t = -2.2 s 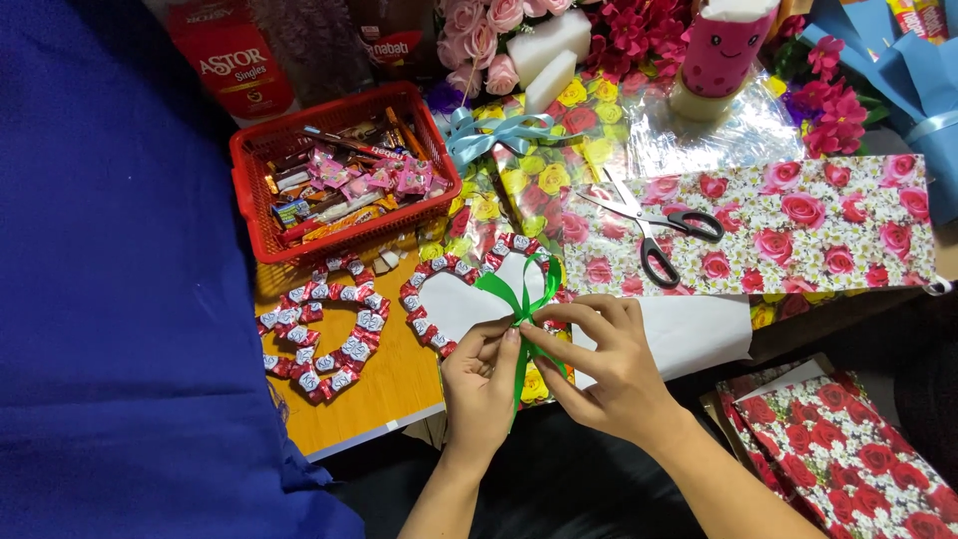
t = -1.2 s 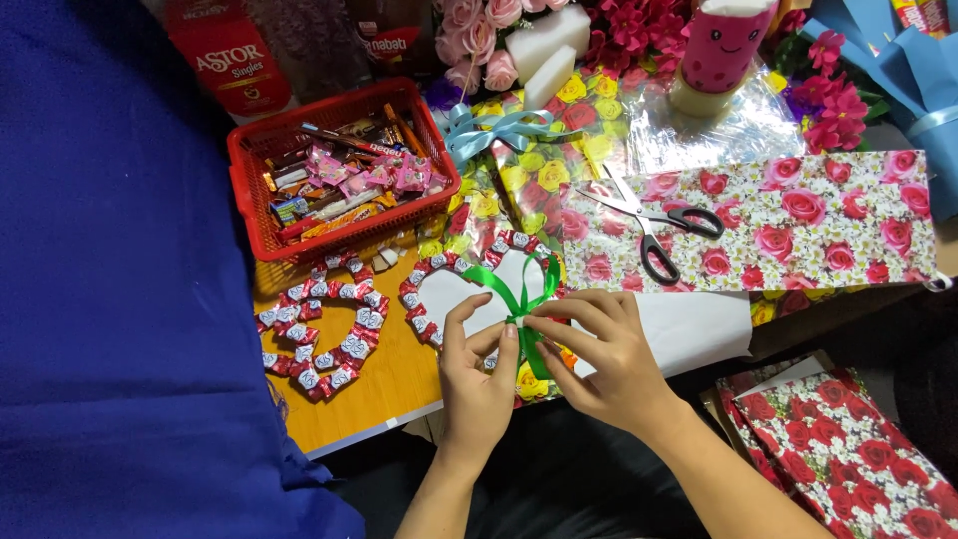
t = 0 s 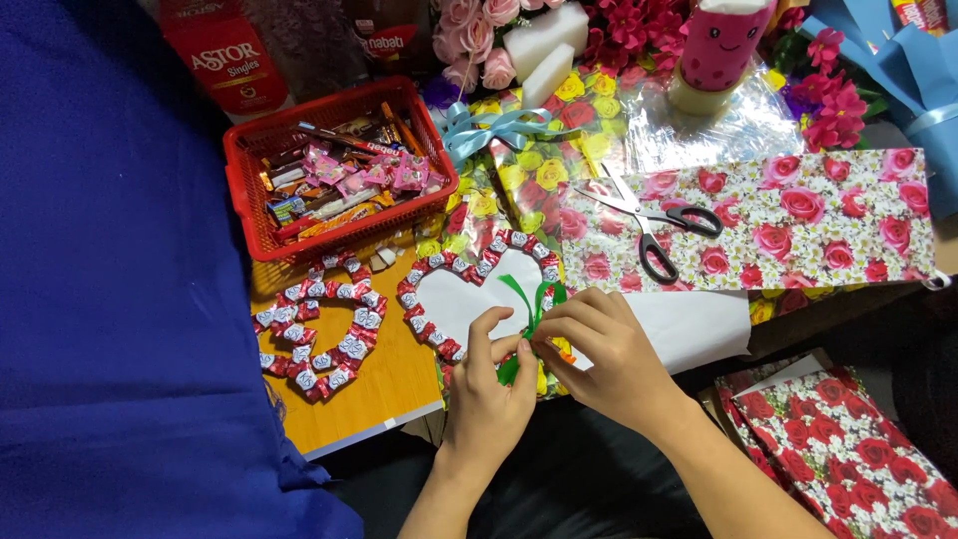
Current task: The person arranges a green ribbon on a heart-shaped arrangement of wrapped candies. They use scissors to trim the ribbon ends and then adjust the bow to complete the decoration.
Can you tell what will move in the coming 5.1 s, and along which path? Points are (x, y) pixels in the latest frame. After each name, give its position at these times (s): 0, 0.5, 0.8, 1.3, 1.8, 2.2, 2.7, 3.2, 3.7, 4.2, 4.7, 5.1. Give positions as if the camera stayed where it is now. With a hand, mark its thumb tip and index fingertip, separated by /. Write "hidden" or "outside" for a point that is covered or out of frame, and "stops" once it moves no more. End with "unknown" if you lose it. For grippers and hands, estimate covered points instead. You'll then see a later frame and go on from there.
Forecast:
green ribbon bow: (528, 332) (528, 336) (527, 338) (525, 337) (527, 339) (505, 322) (509, 320) (526, 330) (514, 337) (526, 364) (524, 377) (507, 328)
left hand: (527, 347)/(512, 314) (522, 347)/(509, 315) (522, 348)/(506, 316) (518, 348)/(500, 312) (522, 348)/(503, 313) (486, 335)/(469, 306) (500, 332)/(478, 303) (507, 343)/(493, 300) (514, 343)/(511, 316) (526, 352)/(500, 287) (509, 375)/(504, 292) (523, 383)/(476, 292)
right hand: (530, 350)/(538, 341) (531, 355)/(536, 343) (533, 354)/(535, 345) (535, 353)/(527, 344) (536, 351)/(537, 345) (628, 250)/(621, 250) (552, 324)/(532, 321) (532, 344)/(516, 326) (541, 337)/(543, 320) (534, 358)/(514, 343) (524, 369)/(518, 366) (518, 343)/(511, 311)

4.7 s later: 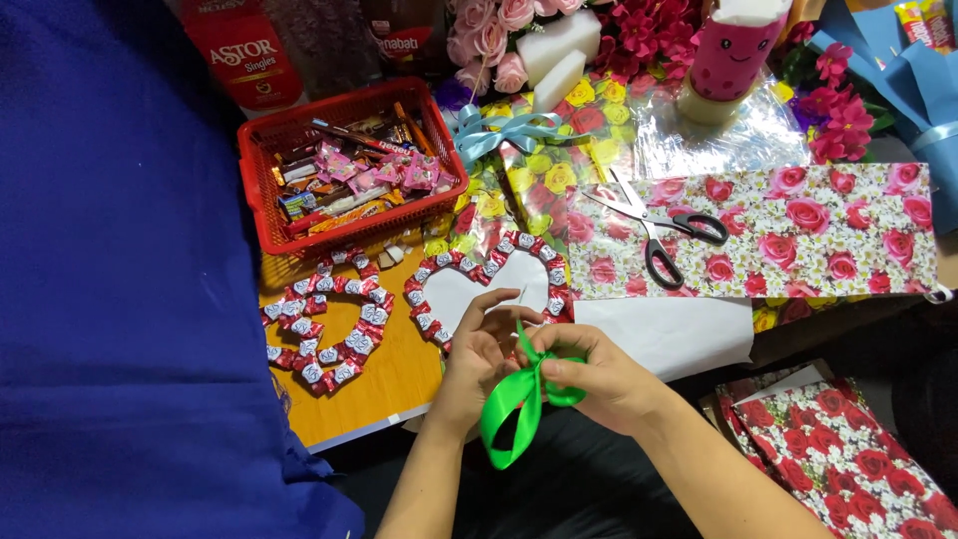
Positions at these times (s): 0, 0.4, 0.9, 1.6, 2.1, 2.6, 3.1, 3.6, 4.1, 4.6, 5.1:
green ribbon bow: (533, 374) (517, 327) (498, 317) (499, 318) (495, 318) (491, 317) (500, 318) (496, 309) (489, 312) stops
left hand: (519, 371)/(515, 291) (532, 381)/(488, 289) (486, 336)/(469, 281) (499, 334)/(465, 283) (499, 333)/(472, 292) (505, 341)/(473, 295) (491, 328)/(470, 290) (487, 338)/(496, 292) (491, 328)/(481, 302) (491, 326)/(481, 302) (474, 327)/(476, 313)
right hand: (534, 367)/(528, 364) (527, 341)/(521, 310) (514, 326)/(505, 304) (516, 328)/(506, 308) (512, 325)/(499, 305) (507, 319)/(495, 300) (510, 321)/(499, 310) (506, 315)/(494, 308) (505, 315)/(493, 303) (506, 308)/(497, 293) (500, 313)/(492, 299)

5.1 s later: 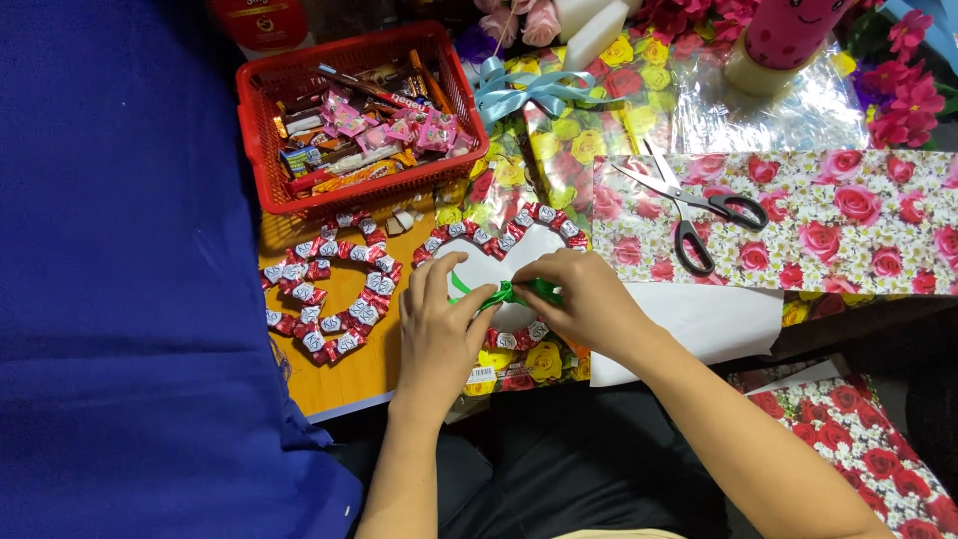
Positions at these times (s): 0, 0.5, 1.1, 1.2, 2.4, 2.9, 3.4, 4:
left hand: (490, 308)/(494, 293) (485, 298)/(491, 289) (481, 300)/(490, 296) (481, 298)/(489, 294) (499, 306)/(493, 291) (491, 298)/(493, 298) (471, 283)/(472, 281) (451, 294)/(450, 290)
right hand: (520, 295)/(512, 279) (515, 282)/(512, 278) (515, 284)/(510, 278) (513, 284)/(510, 277) (539, 306)/(528, 298) (515, 310)/(498, 292) (497, 332)/(498, 289) (491, 349)/(501, 290)

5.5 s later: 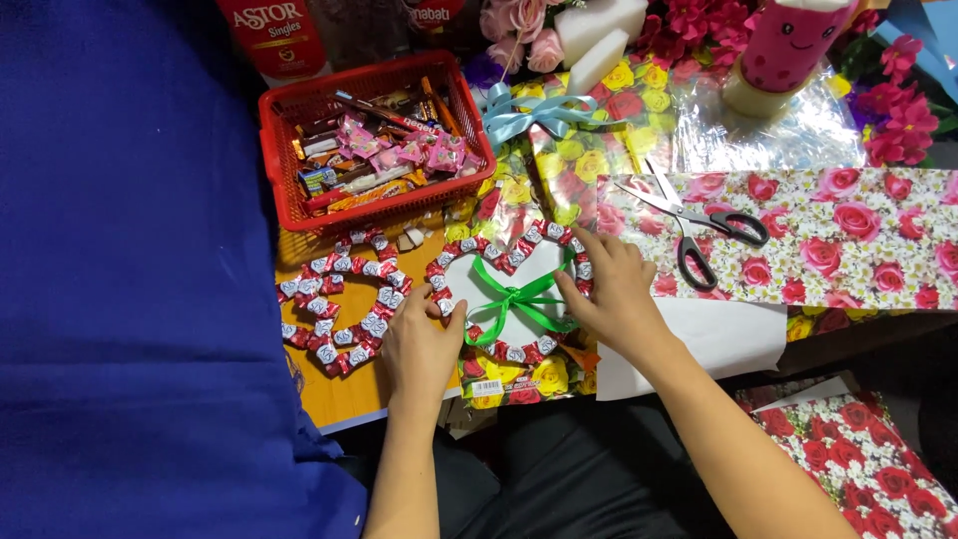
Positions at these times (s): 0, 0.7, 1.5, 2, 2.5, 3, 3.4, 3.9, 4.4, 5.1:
green ribbon bow: (512, 296) (516, 292) (514, 293) (521, 296) (506, 312) (503, 308) (492, 316) (521, 303) (531, 291) (531, 296)
candy heart with white backing: (510, 292) (525, 282) (514, 284) (523, 289) (504, 304) (502, 294) (500, 289) (522, 295) (535, 283) (532, 284)
left hand: (463, 306)/(432, 291) (448, 292)/(409, 268) (444, 291)/(442, 294) (430, 285)/(438, 293) (393, 304)/(446, 274) (416, 299)/(466, 280) (400, 299)/(467, 275) (435, 274)/(464, 260) (449, 256)/(476, 247) (450, 257)/(458, 251)
right hand: (555, 274)/(575, 231) (593, 258)/(596, 220) (614, 249)/(610, 216) (642, 245)/(629, 222) (581, 272)/(562, 261) (484, 318)/(485, 293) (477, 362)/(467, 311) (613, 282)/(606, 260) (628, 261)/(619, 250) (622, 261)/(620, 245)

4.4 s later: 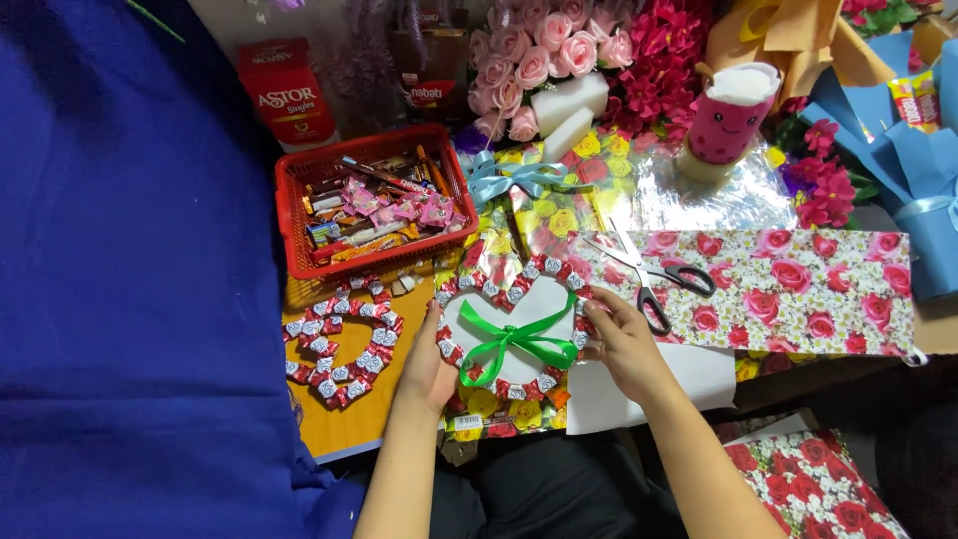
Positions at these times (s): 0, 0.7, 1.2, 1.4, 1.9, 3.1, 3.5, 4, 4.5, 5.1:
green ribbon bow: (509, 334) (508, 336) (501, 328) (494, 331) (445, 320) (426, 296) (467, 274) (502, 270) (517, 261) (581, 214)
candy heart with white backing: (510, 328) (507, 328) (500, 322) (494, 325) (449, 312) (429, 285) (467, 265) (502, 264) (516, 253) (581, 206)
black-handled scissors: (642, 273) (642, 273) (642, 273) (642, 273) (645, 263) (509, 319) (504, 303) stops
pink rose wrapping paper sheet: (739, 290) (739, 290) (739, 290) (739, 290) (739, 290) (739, 290) (741, 288) (771, 287) (740, 312) (738, 308)
white paper sheet: (677, 379) (677, 379) (677, 379) (677, 379) (677, 379) (677, 379) (677, 379) (674, 387) (668, 423) (667, 420)
left hand: (436, 305)/(461, 295) (438, 305)/(446, 299) (398, 313)/(447, 298) (422, 327)/(468, 310) (365, 332)/(421, 303) (337, 298)/(407, 286) (381, 267)/(444, 271) (423, 273)/(472, 271) (438, 259)/(488, 260) (524, 217)/(514, 220)
right hand: (591, 309)/(586, 298) (584, 310)/(585, 295) (584, 308)/(578, 297) (583, 304)/(575, 291) (641, 273)/(648, 252) (499, 346)/(489, 333) (593, 292)/(605, 249) (630, 311)/(638, 269) (632, 290)/(633, 270) (644, 186)/(652, 173)

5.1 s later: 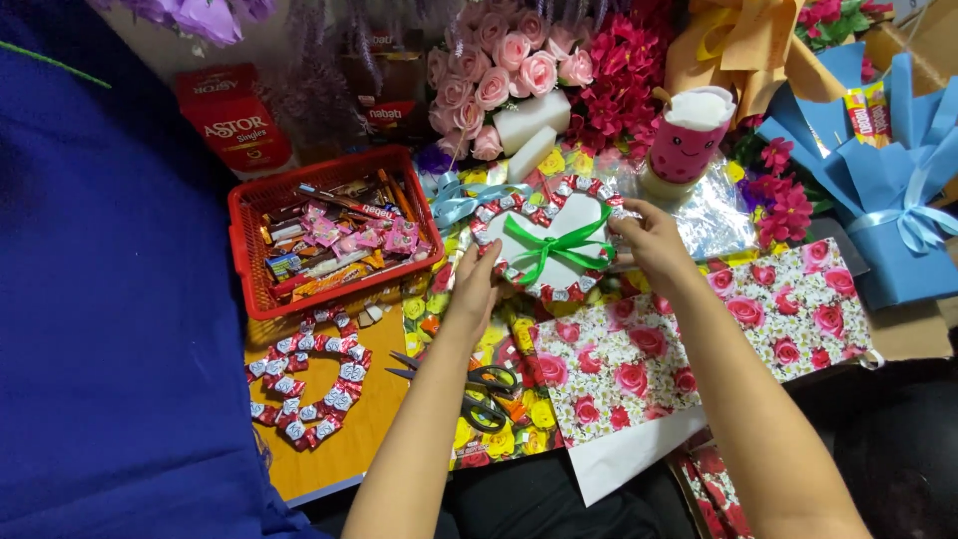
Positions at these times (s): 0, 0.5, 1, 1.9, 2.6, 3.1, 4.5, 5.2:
green ribbon bow: (548, 247) (552, 256) (575, 249) (575, 249) (556, 253) (554, 247) (559, 228) (562, 229)
candy heart with white backing: (548, 241) (551, 249) (561, 244) (561, 244) (553, 248) (551, 242) (558, 223) (561, 223)
light blue ribbon bow: (472, 198) (472, 198) (475, 198) (449, 201) (459, 207) stops
left hand: (492, 249)/(484, 248) (516, 274)/(479, 253) (511, 289)/(481, 265) (525, 309)/(500, 275) (531, 299)/(501, 264) (528, 295)/(504, 262) (537, 285)/(511, 244) (553, 301)/(534, 261)
right hand: (609, 221)/(618, 203) (612, 225)/(620, 203) (505, 231)/(491, 208) (439, 211)/(445, 214) (621, 270)/(614, 242) (618, 236)/(616, 218) (620, 210)/(620, 196) (615, 282)/(607, 269)

